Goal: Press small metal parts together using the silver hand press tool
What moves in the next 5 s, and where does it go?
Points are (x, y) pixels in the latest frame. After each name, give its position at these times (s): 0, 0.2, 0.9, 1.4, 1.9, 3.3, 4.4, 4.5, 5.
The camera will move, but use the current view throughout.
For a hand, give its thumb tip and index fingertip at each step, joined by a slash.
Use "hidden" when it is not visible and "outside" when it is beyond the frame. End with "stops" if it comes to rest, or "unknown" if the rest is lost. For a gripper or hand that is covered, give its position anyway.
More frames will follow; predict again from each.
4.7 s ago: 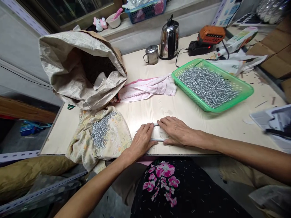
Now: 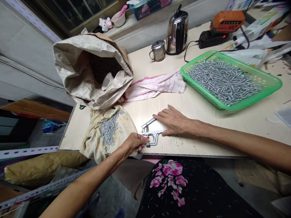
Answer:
silver hand press tool: (154, 132) (154, 132) (163, 126) (165, 129) (155, 130) (156, 134) (154, 135) stops
left hand: (153, 140)/(146, 144) (151, 139)/(144, 146) (162, 133)/(164, 119) (166, 131)/(163, 131) (176, 150)/(174, 135) (117, 125)/(116, 126) (148, 142)/(145, 144) (148, 143)/(145, 146) (152, 146)/(145, 152)
right hand: (162, 135)/(154, 118) (162, 134)/(154, 119) (170, 135)/(168, 122) (167, 131)/(170, 131) (166, 120)/(167, 118) unknown

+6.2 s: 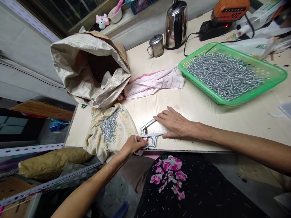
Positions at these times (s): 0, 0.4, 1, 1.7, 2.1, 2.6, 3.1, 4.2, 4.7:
silver hand press tool: (153, 133) (154, 133) (155, 131) (162, 123) (160, 119) (150, 124) (153, 128) (149, 132) (151, 129)
left hand: (150, 142)/(144, 146) (149, 142)/(145, 146) (151, 138)/(149, 131) (164, 124)/(163, 123) (163, 124)/(161, 116) (178, 143)/(172, 127) (180, 146)/(171, 138) (115, 125)/(115, 126) (121, 127)/(123, 127)
right hand: (163, 137)/(155, 120) (163, 138)/(156, 118) (163, 134)/(163, 126) (166, 123)/(167, 123) (165, 122)/(163, 115) (156, 109)/(156, 109) (143, 137)/(147, 137) (172, 117)/(166, 112) (158, 128)/(161, 131)

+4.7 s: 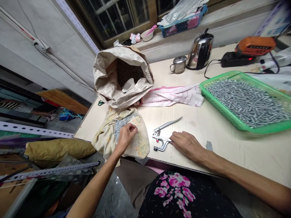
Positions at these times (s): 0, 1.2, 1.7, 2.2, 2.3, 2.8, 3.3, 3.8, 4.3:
silver hand press tool: (165, 138) (168, 140) (167, 138) (168, 139) (167, 139) (167, 139) (173, 138) (177, 140) (176, 139)
left hand: (135, 130)/(135, 130) (161, 143)/(157, 145) (162, 144)/(157, 146) (164, 145)/(158, 149) (164, 145)/(158, 149) (163, 145)/(158, 150) (174, 146)/(175, 129) (178, 144)/(173, 140) (177, 146)/(176, 133)
right hand: (172, 139)/(174, 143) (177, 139)/(178, 145) (177, 139)/(177, 144) (174, 146)/(171, 129) (176, 146)/(171, 125) (177, 145)/(175, 129) (178, 145)/(176, 133) (179, 141)/(182, 142) (180, 144)/(180, 135)

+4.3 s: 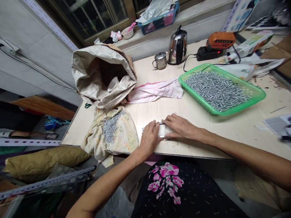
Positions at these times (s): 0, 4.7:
silver hand press tool: (161, 130) (153, 135)
left hand: (162, 137)/(161, 125) (178, 156)/(172, 139)

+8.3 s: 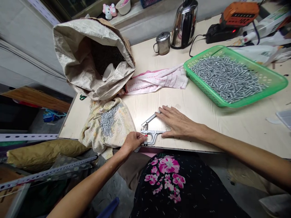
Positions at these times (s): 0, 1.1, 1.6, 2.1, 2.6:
silver hand press tool: (153, 131) (161, 127) (163, 121) (154, 123) (152, 130)
left hand: (148, 138)/(144, 143) (162, 135)/(165, 119) (164, 124)/(161, 122) (174, 138)/(171, 124) (180, 147)/(175, 133)
right hand: (162, 137)/(156, 115) (168, 136)/(163, 118) (165, 121)/(168, 121) (165, 112)/(164, 109) (147, 130)/(148, 130)

